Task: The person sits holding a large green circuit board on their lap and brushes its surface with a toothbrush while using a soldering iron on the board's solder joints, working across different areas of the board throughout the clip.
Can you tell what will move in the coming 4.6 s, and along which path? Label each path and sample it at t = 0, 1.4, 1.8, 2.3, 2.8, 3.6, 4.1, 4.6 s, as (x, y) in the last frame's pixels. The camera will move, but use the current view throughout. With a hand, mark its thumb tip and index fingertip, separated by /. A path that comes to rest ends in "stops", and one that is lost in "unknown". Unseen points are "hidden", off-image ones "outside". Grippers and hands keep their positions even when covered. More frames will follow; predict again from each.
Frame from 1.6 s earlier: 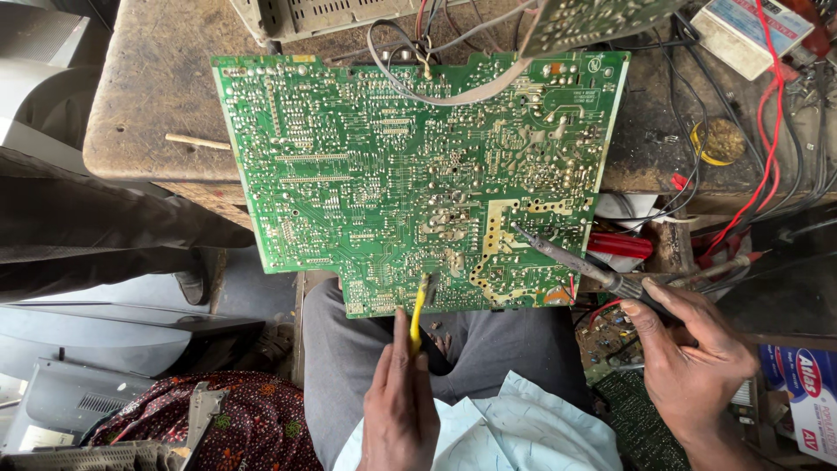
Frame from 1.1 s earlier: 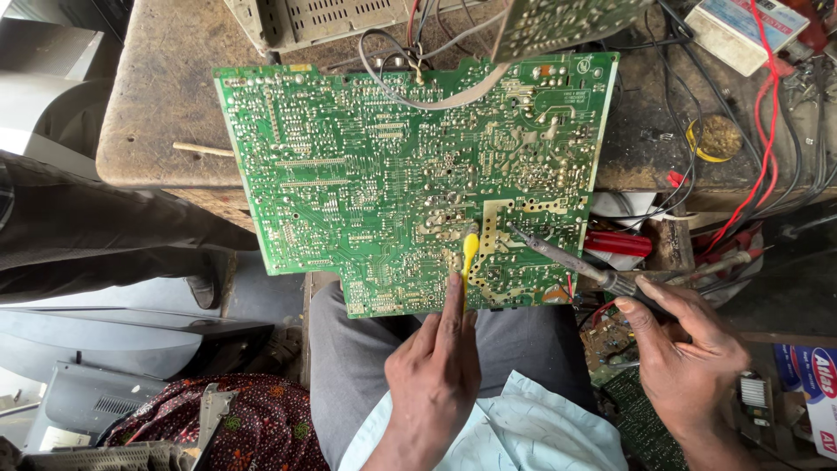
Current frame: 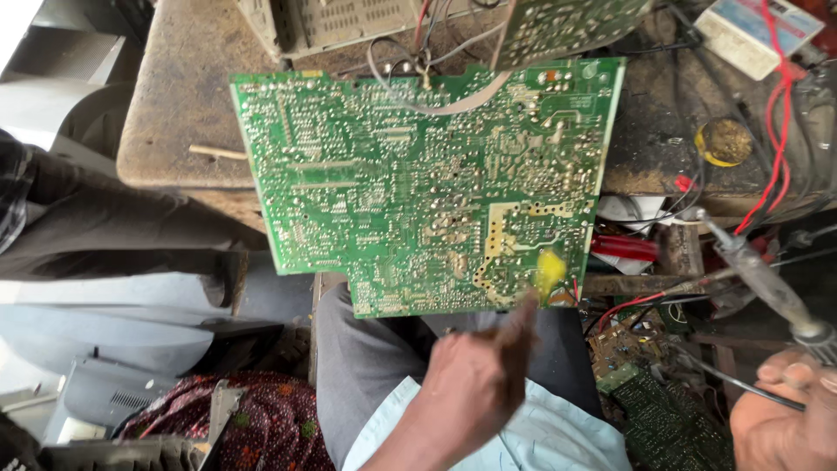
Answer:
yellow toothbrush: (534, 298) (330, 337) (323, 316) (331, 314) (334, 313) (334, 310) (338, 315) (415, 305)
soldering iron: (782, 301) (629, 270) (647, 247) (637, 256) (621, 273) (597, 293) (585, 297) (597, 292)
left hand: (501, 329)/(499, 264) (338, 353)/(311, 317) (331, 327)/(294, 294) (343, 325)/(306, 293) (348, 325)/(309, 293) (352, 326)/(311, 295) (355, 329)/(315, 298) (430, 332)/(400, 299)
right hand: (785, 350)/(806, 338) (664, 288)/(676, 276) (680, 258)/(695, 243) (667, 265)/(680, 247) (643, 288)/(660, 274) (620, 320)/(629, 298) (605, 323)/(620, 305) (617, 315)/(632, 294)

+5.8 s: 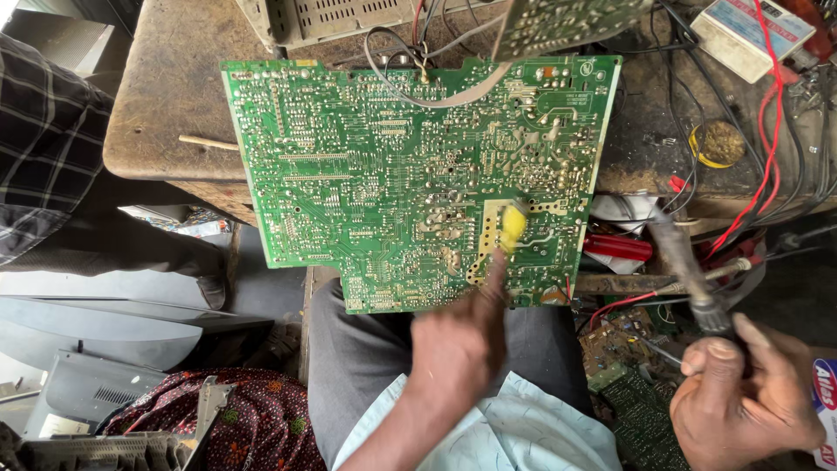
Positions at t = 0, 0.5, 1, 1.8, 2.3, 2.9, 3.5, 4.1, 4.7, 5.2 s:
yellow toothbrush: (502, 251) (342, 313) (337, 318) (318, 321) (319, 312) (331, 313) (413, 294) (504, 238) (491, 244) outside
soldering iron: (700, 290) (608, 292) (607, 291) (601, 291) (613, 277) (608, 263) (607, 265) (604, 268) (640, 278) (672, 288)
left hand: (500, 335)/(510, 272) (356, 334)/(328, 296) (348, 339)/(319, 302) (333, 335)/(297, 302) (333, 326)/(294, 293) (347, 328)/(310, 295) (424, 327)/(396, 290) (493, 300)/(490, 243) (503, 317)/(505, 254) (402, 384)/(410, 346)
right hand: (720, 338)/(737, 318) (640, 312)/(648, 298) (636, 311)/(644, 294) (629, 310)/(643, 293) (641, 295)/(651, 273) (644, 284)/(654, 260) (638, 283)/(647, 263) (630, 286)/(637, 263) (741, 321)/(758, 310) (713, 321)/(721, 308)

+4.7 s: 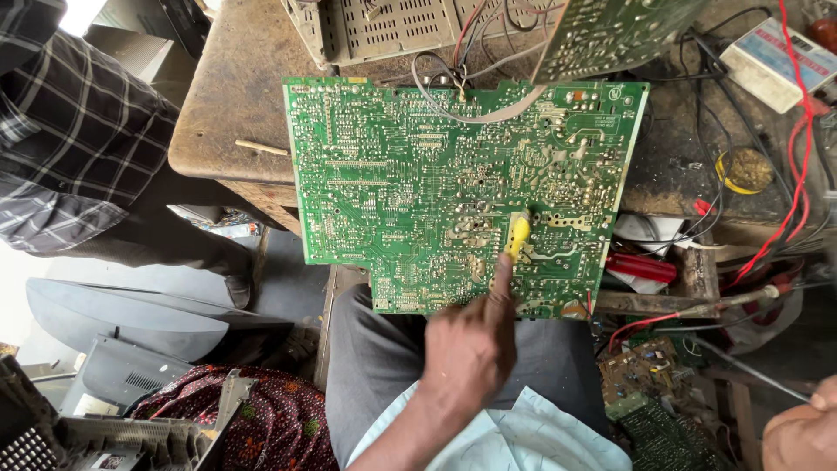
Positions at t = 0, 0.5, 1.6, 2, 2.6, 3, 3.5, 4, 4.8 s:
yellow toothbrush: (513, 255) outside (343, 324) (482, 329) (311, 271) (347, 295) (354, 292) (359, 292) (417, 310)
soldering iron: (661, 300) (694, 312) (633, 300) (654, 302) (638, 301) (631, 299) (651, 276) (665, 228) (654, 248)
left hand: (521, 327)/(526, 265) (420, 383)/(429, 348) (359, 341)/(328, 308) (471, 366)/(461, 312) (324, 299)/(294, 257) (374, 307)/(327, 275) (383, 305)/(338, 271) (388, 307)/(344, 275) (434, 329)/(403, 296)
right hand: (767, 350)/(784, 340) (736, 348)/(744, 335) (666, 320)/(679, 301) (687, 335)/(694, 318) (672, 329)/(687, 310) (655, 321)/(669, 295) (687, 291)/(696, 266) (713, 234)/(704, 211) (696, 259)/(695, 234)

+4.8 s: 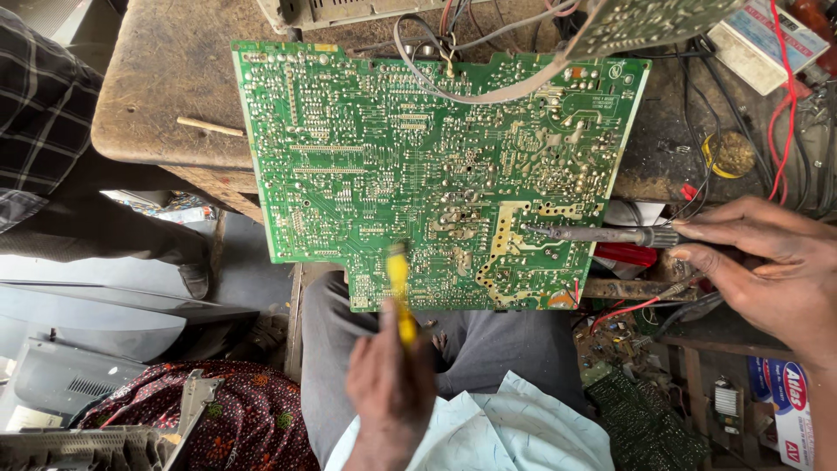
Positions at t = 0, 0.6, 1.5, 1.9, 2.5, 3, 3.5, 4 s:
yellow toothbrush: (403, 310) (514, 251) (380, 281) (339, 319) (336, 317) (330, 316) (394, 285) (450, 276)
soldering iron: (643, 235) (630, 258) (657, 291) (629, 289) (622, 292) (606, 302) (606, 268) (607, 292)
left hand: (421, 328)/(387, 296) (494, 312)/(501, 255) (405, 334)/(385, 284) (360, 343)/(325, 304) (358, 342)/(322, 303) (351, 336)/(313, 300) (406, 322)/(372, 281) (463, 318)/(439, 260)
right hand: (684, 247)/(685, 221) (668, 278)/(678, 257) (689, 314)/(704, 297) (654, 308)/(669, 291) (646, 311)/(662, 290) (626, 328)/(641, 304) (617, 292)/(624, 272) (632, 315)/(647, 296)

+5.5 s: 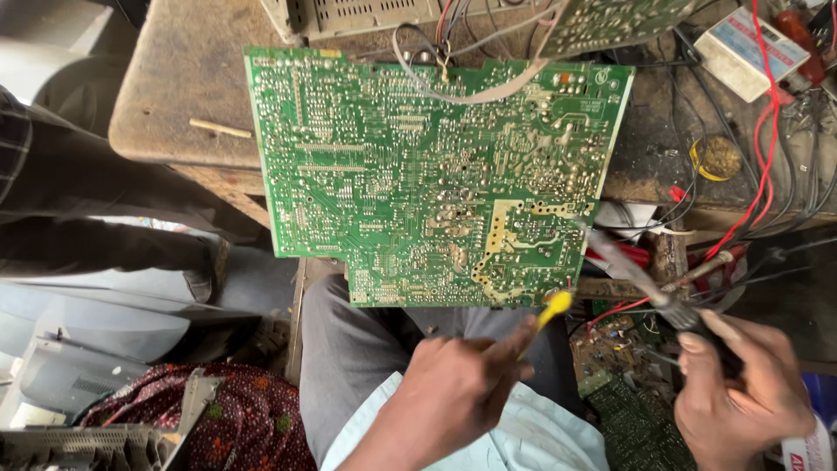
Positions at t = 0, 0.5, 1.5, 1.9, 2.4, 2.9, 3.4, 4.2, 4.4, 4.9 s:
yellow toothbrush: (523, 334) (335, 320) (339, 318) (339, 318) (347, 317) (403, 301) (478, 257) (526, 299) (497, 255) (346, 315)
soldering iron: (663, 301) (618, 289) (618, 292) (615, 290) (612, 280) (617, 277) (608, 283) (793, 269) (739, 295) (633, 274)
left hand: (508, 348)/(516, 293) (350, 346)/(325, 307) (353, 342)/(327, 305) (353, 342)/(327, 305) (361, 341)/(332, 304) (416, 330)/(390, 285) (478, 304)/(463, 254) (511, 333)/(529, 280) (509, 315)/(509, 260) (371, 340)/(337, 297)
right hand: (700, 341)/(714, 327) (647, 306)/(663, 291) (649, 309)/(663, 297) (642, 306)/(657, 293) (638, 300)/(652, 281) (639, 295)/(656, 277) (630, 301)/(640, 284) (752, 333)/(773, 324) (760, 340)/(783, 329) (667, 297)/(684, 282)

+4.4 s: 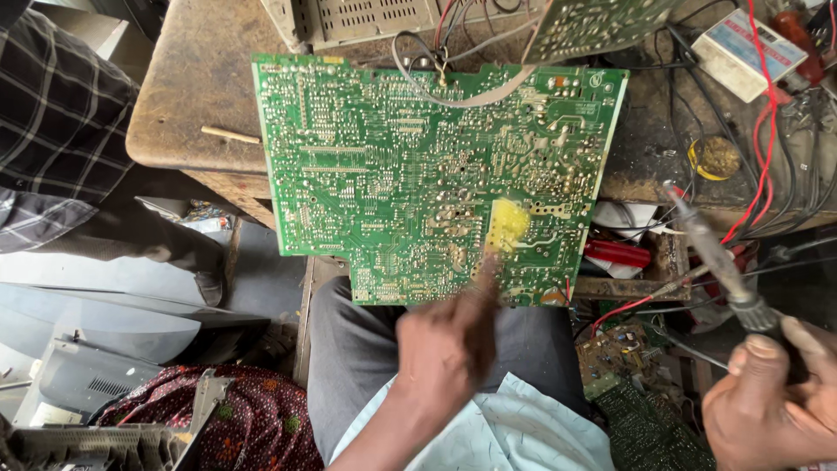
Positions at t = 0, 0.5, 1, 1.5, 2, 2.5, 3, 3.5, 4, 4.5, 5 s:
yellow toothbrush: (494, 255) (347, 316) (326, 327) (325, 329) (321, 330) (320, 327) (318, 327) (316, 328) (312, 330) (308, 330) (330, 321)
soldering iron: (741, 296) (633, 274) (624, 269) (626, 271) (631, 273) (627, 272) (616, 285) (646, 255) (648, 250) (651, 245) (656, 223)
left hand: (507, 315)/(506, 260) (371, 340)/(338, 298) (354, 339)/(319, 309) (351, 339)/(317, 310) (348, 338)/(314, 309) (346, 335)/(311, 305) (346, 335)/(310, 305) (342, 334)/(306, 304) (338, 335)/(300, 306) (335, 336)/(296, 305) (353, 329)/(316, 294)
right hand: (764, 341)/(786, 330) (667, 297)/(683, 282) (653, 283)/(679, 264) (666, 312)/(680, 287) (663, 308)/(681, 284) (674, 320)/(666, 301) (653, 331)/(650, 313) (691, 275)/(706, 259) (695, 268)/(707, 254) (701, 252)/(712, 238) (719, 224)/(724, 206)

